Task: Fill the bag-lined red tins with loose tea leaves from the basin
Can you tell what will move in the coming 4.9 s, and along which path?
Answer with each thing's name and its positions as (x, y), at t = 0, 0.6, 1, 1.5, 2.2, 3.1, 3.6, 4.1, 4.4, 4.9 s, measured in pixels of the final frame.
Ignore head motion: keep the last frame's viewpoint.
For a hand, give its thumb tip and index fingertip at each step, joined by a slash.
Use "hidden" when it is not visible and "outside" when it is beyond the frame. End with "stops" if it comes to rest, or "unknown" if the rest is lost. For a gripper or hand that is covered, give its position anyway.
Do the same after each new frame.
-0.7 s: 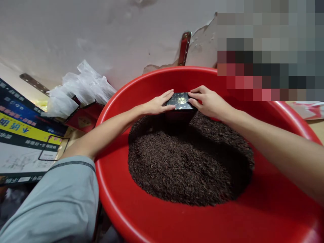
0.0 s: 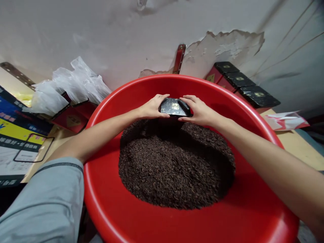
red tea tin: (173, 122) (174, 120) (174, 120) (173, 119) (168, 119) (166, 122) (171, 120) (177, 103) (194, 71) (206, 80)
black tin lid: (174, 107) (200, 77) (204, 75) (197, 81) (175, 106) (167, 108) (171, 107) (181, 114) (193, 122) (212, 140)
left hand: (169, 118)/(169, 96) (178, 112)/(181, 95) (167, 106)/(172, 108) (171, 109)/(169, 107) (157, 116)/(161, 116) (163, 111)/(168, 102) (168, 121)/(167, 98) (167, 117)/(184, 97) (148, 119)/(174, 135) (161, 140)/(189, 145)
right hand: (178, 120)/(176, 99) (192, 95)/(204, 72) (196, 92)/(208, 70) (193, 98)/(198, 75) (176, 115)/(171, 101) (171, 112)/(166, 100) (178, 105)/(174, 94) (190, 100)/(183, 85) (216, 136)/(215, 31) (241, 54)/(186, 61)

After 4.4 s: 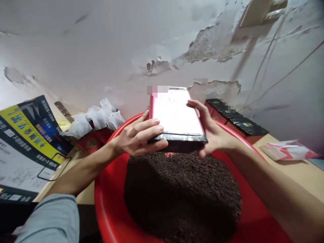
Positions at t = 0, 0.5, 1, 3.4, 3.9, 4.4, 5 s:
red tea tin: (176, 116) (183, 121) (206, 99) outside hidden (298, 173) (274, 154)
black tin lid: (179, 144) (192, 157) (177, 131) (222, 114) hidden (315, 158) (284, 143)
left hand: (152, 141)/(166, 150) (161, 157)/(179, 160) (168, 135)/(156, 94) unknown
right hand: (191, 152)/(186, 97) (195, 111)/(175, 108) (220, 106)/(207, 99) outside unknown

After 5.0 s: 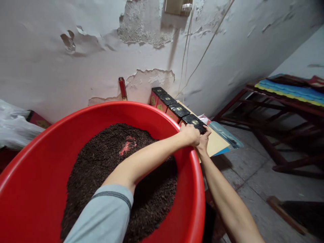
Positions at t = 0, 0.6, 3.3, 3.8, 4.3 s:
red tea tin: (191, 132) (185, 135) stops
black tin lid: (195, 123) (190, 128) stops
white plastic liner bag: hidden hidden (130, 120) (127, 127) (123, 128)
left hand: (198, 138)/(195, 133) (125, 163)/(136, 147) (111, 121)/(120, 116) (113, 127)/(116, 128) (107, 137)/(113, 123)
right hand: (192, 132)/(202, 126) (189, 129)/(188, 123) (138, 113)/(136, 110) (136, 116)/(137, 120) (140, 124)/(136, 124)

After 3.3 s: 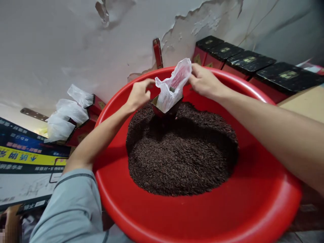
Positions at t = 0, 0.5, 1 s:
white plastic liner bag: (172, 86) (170, 94) (165, 96)
left hand: (153, 89)/(160, 83) (156, 95)/(158, 96) (150, 106)/(154, 92)
right hand: (183, 74)/(178, 72) (182, 78)/(181, 84) (186, 89)/(180, 91)

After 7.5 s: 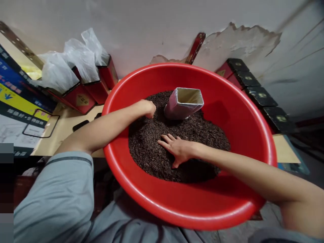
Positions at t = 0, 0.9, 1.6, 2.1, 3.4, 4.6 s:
left hand: (158, 105)/(155, 105) (149, 116)/(149, 111) unknown
right hand: (173, 172)/(154, 143) (170, 159)/(161, 147) (188, 105)/(185, 94) (190, 95)/(184, 86) (166, 124)/(161, 112) (159, 154)/(147, 149)

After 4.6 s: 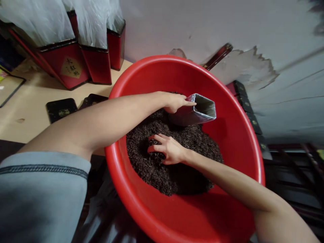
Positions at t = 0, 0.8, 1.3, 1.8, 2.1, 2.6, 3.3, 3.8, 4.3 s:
left hand: (172, 110)/(196, 104) (170, 111)/(195, 104) (170, 109)/(195, 104) (171, 112)/(196, 104) (171, 112)/(196, 104) (178, 96)/(191, 88) (178, 95)/(190, 91) (174, 98)/(183, 95) (169, 92)/(172, 92)
right hand: (160, 160)/(147, 151) (209, 105)/(210, 94) (213, 95)/(212, 91) (199, 108)/(194, 108) (200, 104)/(198, 104) (159, 138)/(158, 119) (148, 145)/(140, 131) (152, 138)/(145, 129) (203, 98)/(210, 88)

